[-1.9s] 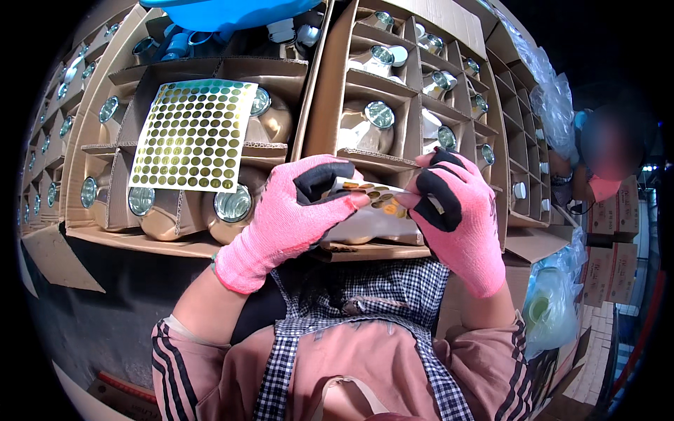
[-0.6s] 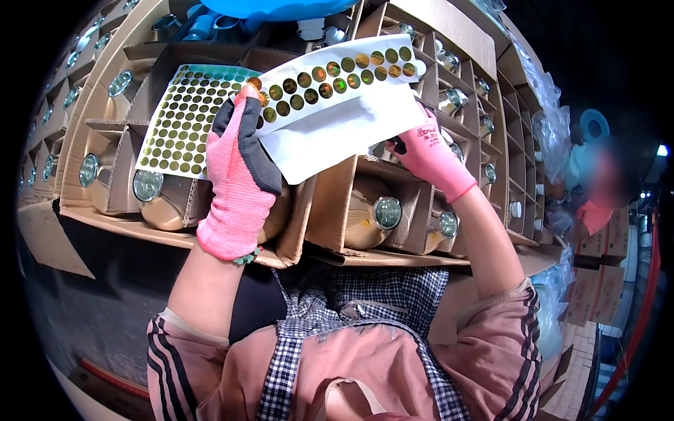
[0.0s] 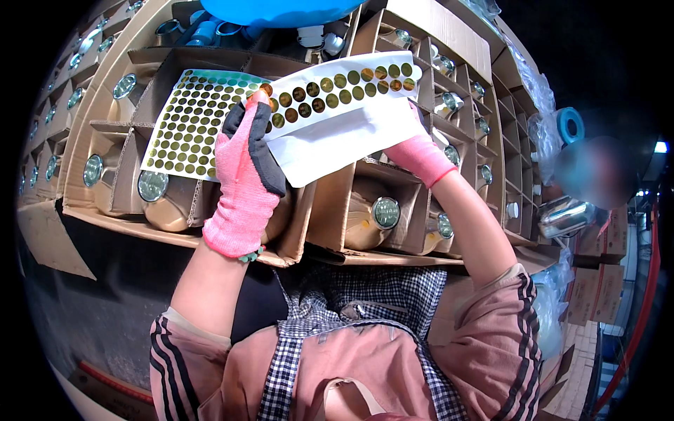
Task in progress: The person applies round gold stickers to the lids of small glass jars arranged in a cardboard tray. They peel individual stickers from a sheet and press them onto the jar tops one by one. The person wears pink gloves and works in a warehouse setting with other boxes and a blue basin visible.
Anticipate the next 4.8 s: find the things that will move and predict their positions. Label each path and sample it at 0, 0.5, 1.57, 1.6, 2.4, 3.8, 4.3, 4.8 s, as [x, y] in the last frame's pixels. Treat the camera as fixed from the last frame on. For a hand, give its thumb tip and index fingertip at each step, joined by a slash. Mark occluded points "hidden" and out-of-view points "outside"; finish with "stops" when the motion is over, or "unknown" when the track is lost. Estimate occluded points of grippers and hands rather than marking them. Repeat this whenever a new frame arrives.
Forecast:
folded white sheet with two rows of gold stickers: [339, 118] [358, 137] [377, 260] [379, 260] [375, 253] [374, 248] [373, 251] [388, 188]
left hand: [268, 102]/[273, 96] [285, 107]/[296, 108] [381, 199]/[376, 201] [385, 205]/[379, 209] [379, 201]/[373, 201] [381, 200]/[375, 202] [382, 202]/[374, 202] [348, 139]/[352, 144]
right hand: [379, 132]/[363, 111] [464, 110]/[474, 91] [442, 86]/[446, 83] [434, 87]/[437, 84] [400, 63]/[401, 61] [391, 89]/[392, 81] [393, 87]/[388, 81] [413, 69]/[419, 72]

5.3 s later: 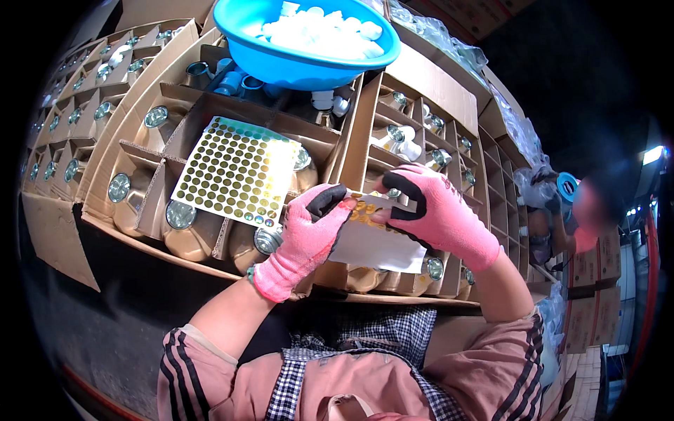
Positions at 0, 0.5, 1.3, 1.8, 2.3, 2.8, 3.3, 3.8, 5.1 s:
folded white sheet with two rows of gold stickers: [377, 234] [364, 226] [364, 230] [365, 228] [361, 229] [357, 229] [362, 227] [356, 229] [376, 241]
left hand: [349, 203]/[351, 195] [348, 202]/[349, 194] [347, 206]/[353, 196] [350, 207]/[352, 198] [349, 206]/[352, 201] [347, 201]/[349, 201] [337, 189]/[345, 202] [336, 190]/[344, 203] [344, 206]/[345, 212]
right hand: [380, 213]/[388, 198] [370, 204]/[376, 195] [370, 206]/[374, 197] [370, 207]/[373, 194] [369, 206]/[372, 191] [374, 214]/[369, 202] [374, 205]/[378, 192] [370, 210]/[367, 199] [397, 103]/[400, 98]

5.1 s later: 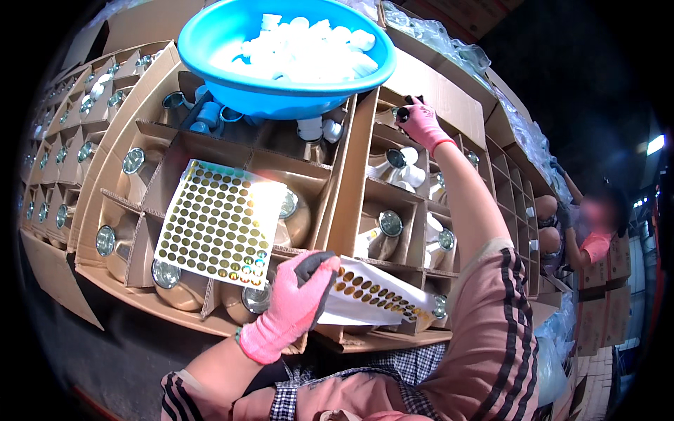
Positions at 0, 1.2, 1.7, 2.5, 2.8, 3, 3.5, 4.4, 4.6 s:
folded white sheet with two rows of gold stickers: [371, 298] [366, 314] [369, 316] [372, 305] [368, 331] [353, 329] [329, 254] [330, 266] [326, 276]
full sheet of round gold stickers: [220, 223] [220, 223] [220, 223] [220, 223] [220, 223] [220, 223] [237, 211] [49, 175] [47, 178]
blue plastic basin of white caps: [286, 57] [286, 57] [317, 57] [473, 195] stops
left hand: [335, 262]/[337, 266] [353, 284]/[350, 281] [361, 287]/[354, 280] [322, 270]/[321, 269] [325, 287]/[328, 280] [300, 282]/[304, 277] [214, 238]/[170, 203] [62, 213]/[39, 204] [78, 241]/[57, 220]
right hand: [397, 120]/[400, 114] [392, 69]/[370, 90] [386, 100]/[376, 102] [500, 269]/[485, 258] [425, 335]/[410, 302] [437, 343]/[389, 303] [369, 281]/[363, 274] [368, 297]/[373, 286] [363, 308]/[377, 294]

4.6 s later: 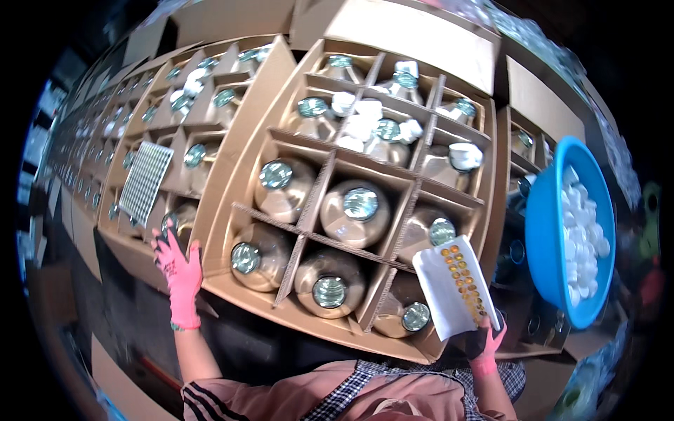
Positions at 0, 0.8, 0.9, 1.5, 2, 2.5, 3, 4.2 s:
folded white sheet with two rows of gold stickers: [454, 287] [406, 327] [406, 326] [421, 297] [487, 311] [365, 335] [343, 322] [278, 340]
left hand: [192, 243]/[163, 223] [184, 229]/[158, 231] [194, 239]/[171, 243] [220, 255]/[185, 242] [261, 324]/[264, 283] [277, 345]/[294, 320] [279, 316]/[287, 302] [247, 325]/[255, 300]
right hand: [480, 319]/[492, 308] [435, 339]/[433, 331] [436, 336]/[428, 329] [464, 313]/[460, 302] [501, 354]/[494, 336] [377, 357]/[380, 341] [363, 342]/[363, 322] [315, 368]/[332, 347]

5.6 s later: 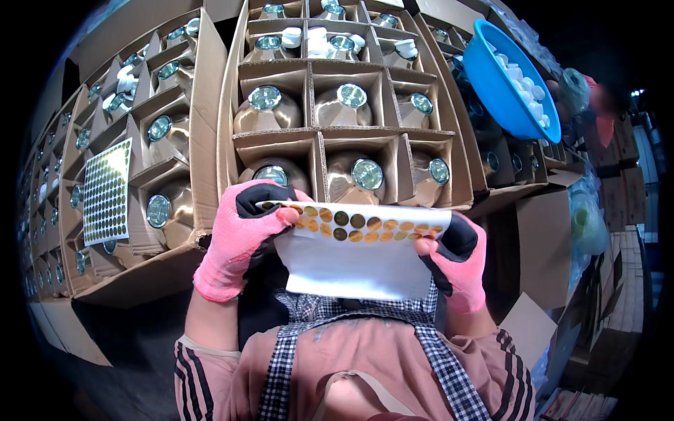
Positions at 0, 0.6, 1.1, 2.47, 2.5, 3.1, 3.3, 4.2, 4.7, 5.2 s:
folded white sheet with two rows of gold stickers: [358, 244] [362, 272] [367, 270] [364, 275] [364, 275] [353, 266] [352, 266] [357, 249] [336, 286] [338, 296]
left hand: [300, 214]/[301, 206] [335, 265]/[335, 249] [350, 263]/[346, 251] [352, 259]/[348, 248] [353, 259]/[348, 248] [345, 242]/[339, 235] [345, 239]/[339, 232] [347, 245]/[343, 231] [338, 271]/[339, 258] [337, 284]/[339, 270]
right hand: [416, 242]/[417, 216] [378, 270]/[381, 254] [377, 257]/[386, 250] [381, 250]/[385, 234] [382, 251]/[384, 237] [434, 198]/[435, 192] [431, 190]/[430, 185] [373, 240]/[371, 228] [386, 205]/[385, 196] [364, 196]/[360, 186]

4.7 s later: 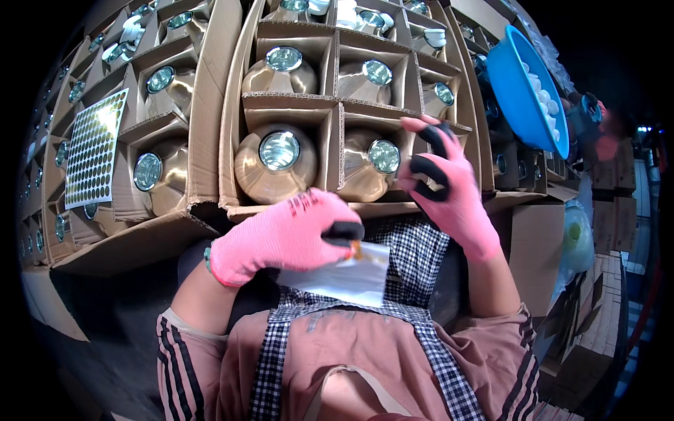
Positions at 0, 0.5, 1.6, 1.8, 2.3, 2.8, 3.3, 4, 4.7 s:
folded white sheet with two rows of gold stickers: [342, 272] [343, 283] [349, 258] [375, 280] [392, 285] [371, 246] [366, 234] [365, 248] [368, 248]
left hand: [346, 256]/[348, 242] [343, 270]/[346, 254] [356, 237]/[350, 222] [378, 269]/[371, 252] [382, 290]/[378, 273] [364, 233]/[359, 202] [347, 207]/[344, 192] [353, 214]/[350, 201] [354, 213]/[350, 199]
right hand: [405, 191]/[408, 181] [375, 178]/[373, 167] [397, 237]/[397, 231] [358, 198]/[360, 189] [285, 180]/[273, 171] [389, 223]/[391, 200] [400, 208]/[392, 191] [336, 99]/[332, 86] [280, 68]/[277, 46]

